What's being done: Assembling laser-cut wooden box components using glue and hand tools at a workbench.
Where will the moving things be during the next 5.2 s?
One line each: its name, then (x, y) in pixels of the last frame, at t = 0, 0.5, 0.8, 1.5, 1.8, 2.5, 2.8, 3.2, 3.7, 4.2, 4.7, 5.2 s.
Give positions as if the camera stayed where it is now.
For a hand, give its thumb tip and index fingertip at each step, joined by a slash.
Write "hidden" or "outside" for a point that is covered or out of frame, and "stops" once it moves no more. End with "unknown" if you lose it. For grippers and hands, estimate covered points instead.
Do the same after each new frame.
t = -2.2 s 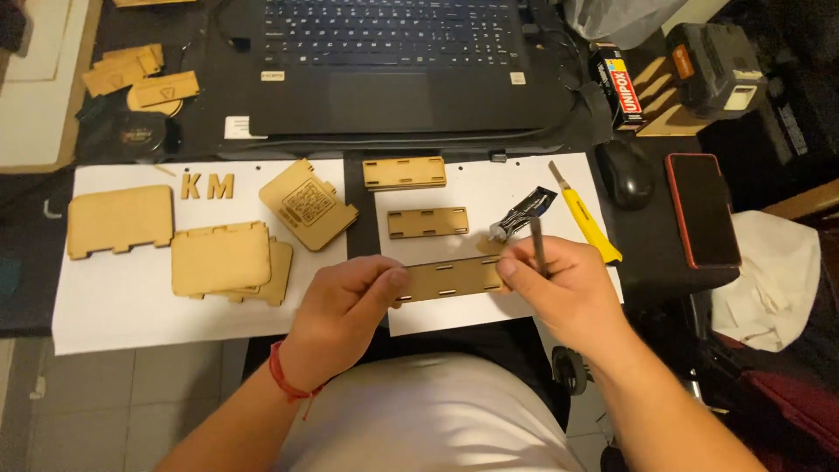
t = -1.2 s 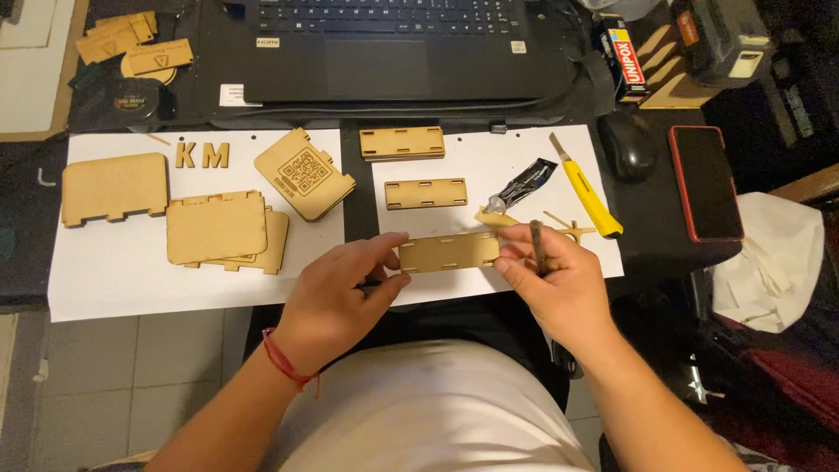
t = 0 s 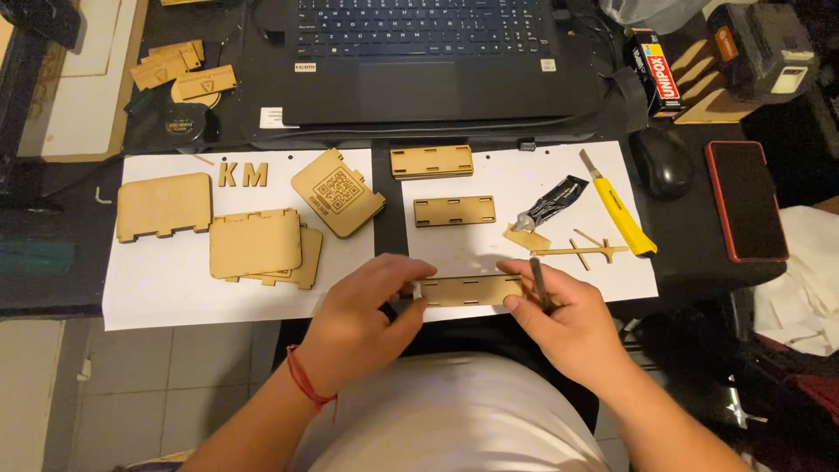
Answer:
slotted wooden base strip: (472, 290) (488, 291) (503, 281) (438, 161) (438, 162) (429, 157) stops
dark pencil: (540, 285) (534, 341) (551, 345) (619, 365) (626, 370) (579, 376) (558, 386) (561, 371) (575, 247) (633, 264) (644, 266) (641, 297)
plain tabbed wooden panel: (256, 244) (256, 244) (256, 244) (256, 244) (256, 244) (256, 244) (257, 247) (280, 248) (498, 262) (526, 273) (529, 277) (536, 294)
left hand: (422, 304)/(432, 267) (482, 294)/(485, 271) (514, 312)/(513, 258) (443, 177)/(443, 149) (446, 176)/(444, 151) (233, 277)/(226, 214) (251, 289)/(247, 214) (285, 292)/(272, 209) (464, 264)/(466, 255) (501, 247)/(475, 278) (494, 250)/(459, 284) (513, 334)/(445, 337)
right hand: (516, 304)/(510, 267) (524, 292)/(509, 290) (549, 289)/(536, 286) (602, 320)/(591, 317) (616, 330)/(601, 325) (542, 332)/(537, 335) (527, 343)/(516, 345) (518, 342)/(505, 330) (511, 258)/(500, 236) (536, 272)/(517, 223) (542, 275)/(527, 223) (527, 317)/(522, 304)

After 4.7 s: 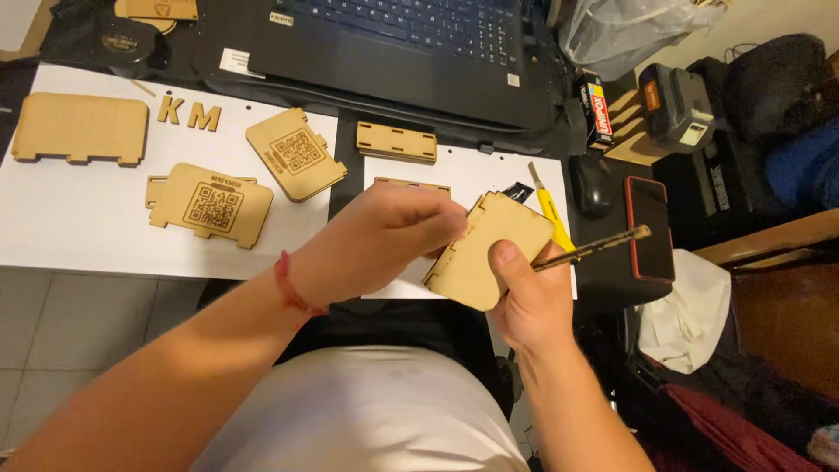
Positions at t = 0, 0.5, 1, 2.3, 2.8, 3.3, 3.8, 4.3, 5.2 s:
dark pencil: (586, 250) (576, 277) (578, 278) (584, 267) (635, 276) (695, 334) (722, 380) (556, 263) (581, 191)
plain tabbed wooden panel: (489, 250) (492, 269) (492, 284) (498, 277) (550, 270) (602, 312) (635, 348) (545, 279) (402, 260)
left hand: (466, 217)/(425, 248) (471, 299)/(403, 300) (480, 330)/(416, 348) (456, 246)/(395, 280) (354, 186)/(333, 242) (524, 163)/(520, 169) outside (558, 358)/(544, 198) (404, 326)/(397, 199)
right hand: (503, 247)/(489, 207) (482, 288)/(475, 280) (487, 309)/(482, 323) (486, 297)/(474, 275) (539, 289)/(532, 271) (588, 319)/(577, 328) (618, 352)/(605, 360) (492, 305)/(465, 289) (583, 215)/(582, 200)

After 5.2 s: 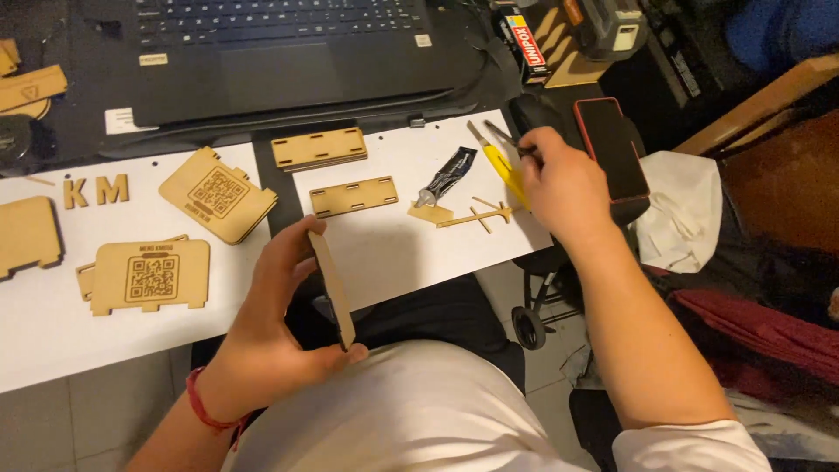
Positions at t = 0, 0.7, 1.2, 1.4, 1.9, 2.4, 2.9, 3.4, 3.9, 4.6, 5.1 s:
dark pencil: (514, 144) (495, 166) stops
plain tabbed wooden panel: (330, 288) (349, 281) (341, 290) (356, 284) (389, 307) (406, 323) (405, 324) (403, 329) (412, 328) (378, 305) (343, 284)
yellow utility knife: (499, 163) (492, 153) (521, 233) (448, 239) (452, 252) (456, 265) (448, 265) (450, 302) hidden hidden (591, 172)
left hand: (360, 348)/(316, 222) (379, 347)/(329, 214) (327, 367)/(363, 204) (374, 372)/(350, 201) (417, 377)/(365, 225) (435, 397)/(394, 242) (436, 396)/(394, 240) (420, 374)/(396, 251) (430, 377)/(409, 253) (373, 359)/(386, 227) (322, 307)/(346, 257)
right hand: (531, 163)/(527, 147) (498, 170)/(502, 159) (511, 216)/(470, 195) (440, 264)/(413, 229) (446, 293)/(411, 256) (443, 271)/(439, 284) (431, 280)/(421, 282) (435, 310)/(424, 309) (441, 302)/(427, 298) (545, 163)/(528, 151) (504, 184)/(494, 172)

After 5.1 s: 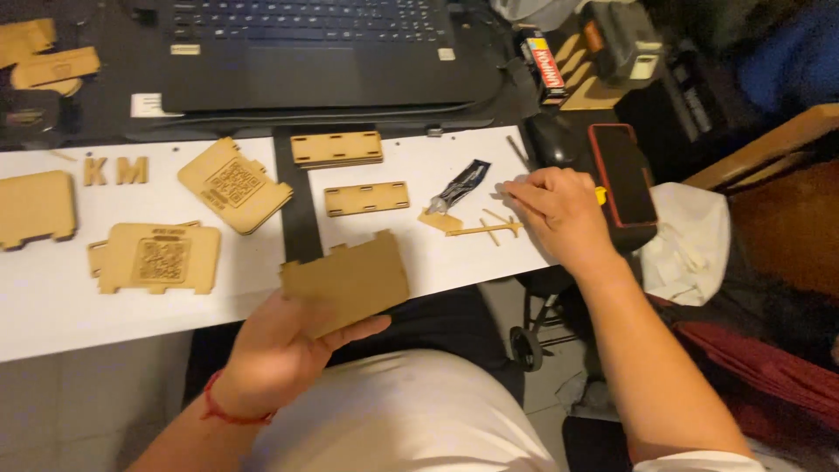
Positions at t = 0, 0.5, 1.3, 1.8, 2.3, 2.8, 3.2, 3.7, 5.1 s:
plain tabbed wooden panel: (346, 285) (376, 255) (393, 244) (399, 247) (404, 249) (409, 278) (432, 335) (439, 354) (419, 374)
yellow utility knife: (599, 195) (442, 226) (409, 255) (400, 280) (415, 270) (487, 321) (459, 307) (424, 290) (461, 338)
left hand: (324, 305)/(351, 258) (370, 280)/(402, 260) (381, 285)/(391, 221) (380, 291)/(395, 224) (386, 290)/(400, 224) (389, 294)/(413, 242) (406, 321)/(420, 311) (412, 337)/(428, 328) (401, 356)/(396, 360)
right hand: (513, 200)/(503, 188) (486, 254)/(464, 227) (422, 266)/(413, 275) (418, 284)/(411, 303) (422, 282)/(409, 292) (475, 270)/(460, 259) (478, 259)/(465, 260) (434, 285)/(424, 281) (470, 326)/(450, 323)

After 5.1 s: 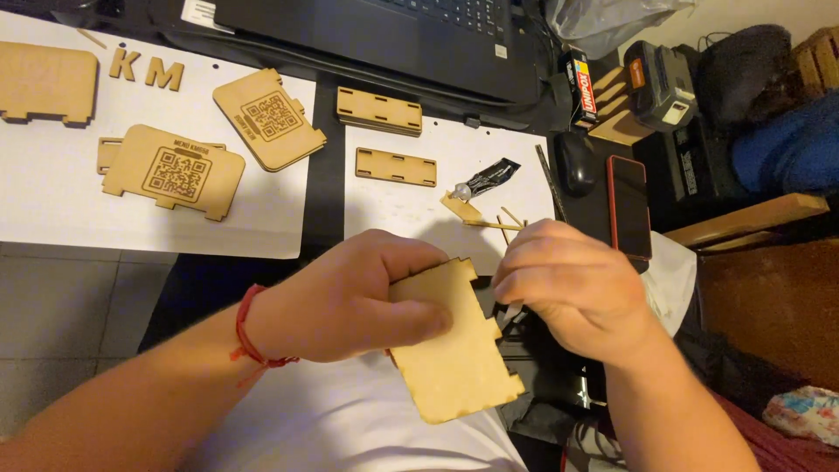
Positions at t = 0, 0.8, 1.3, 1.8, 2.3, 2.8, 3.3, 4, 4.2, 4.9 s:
plain tabbed wooden panel: (452, 341) (457, 357) (453, 348) (450, 331) (468, 275) (477, 272) (445, 254) (448, 258) stops
yellow utility knife: (511, 311) (481, 298) (521, 301) (494, 282) (543, 292) (553, 288) (523, 293) (483, 300) (482, 321) (498, 312)
left hand: (437, 320)/(430, 323) (445, 334)/(426, 334) (444, 335)/(411, 331) (442, 322)/(396, 319) (364, 210)/(402, 215) (410, 260)/(428, 262) (452, 257)/(458, 262) (453, 263)/(455, 274) stops
right hand: (529, 298)/(498, 296) (496, 294)/(480, 291) (529, 295)/(515, 286) (514, 281)/(500, 275) (514, 245)/(524, 257) (534, 234)/(548, 249) (535, 275)/(515, 278) (503, 300)/(489, 293) (502, 317)/(484, 310) (515, 315)/(498, 315)

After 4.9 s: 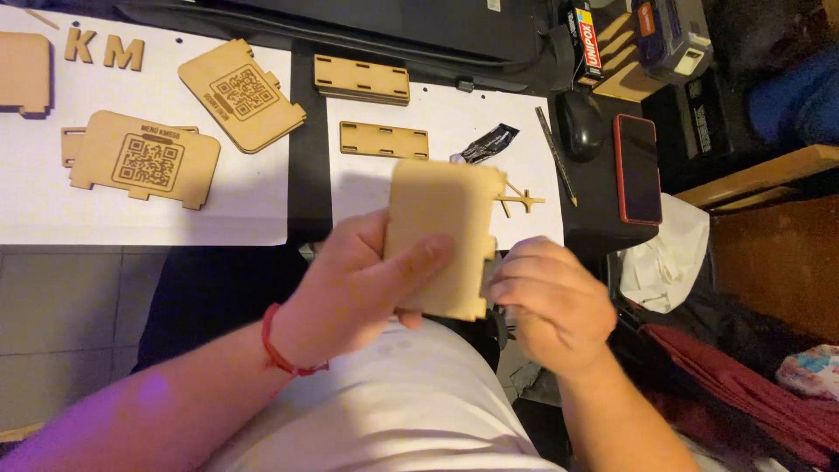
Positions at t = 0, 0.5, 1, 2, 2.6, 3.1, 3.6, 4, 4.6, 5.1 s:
plain tabbed wooden panel: (442, 239) (450, 247) (459, 245) (531, 305) (447, 263) (460, 188) (460, 185) (407, 221) (320, 217) (384, 213)
yellow utility knife: (494, 291) (486, 311) (555, 267) (510, 317) (496, 300) (491, 294) (488, 295) (461, 312) hidden hidden
left hand: (446, 246)/(448, 256) (449, 259)/(451, 268) (456, 263)/(422, 290) (384, 257)/(412, 271) (470, 341)/(465, 187) (446, 287)/(396, 142) (427, 233)/(419, 133) (402, 215)/(403, 176) (298, 216)/(310, 171) (349, 231)/(330, 204)
right hand: (513, 294)/(495, 294) (499, 306)/(471, 301) (582, 266)/(559, 228) (544, 255)/(528, 269) (503, 249)/(487, 232) (497, 221)/(509, 247) (497, 223)/(500, 245) (447, 248)/(463, 265) (491, 256)/(477, 248) (404, 269)/(403, 258)

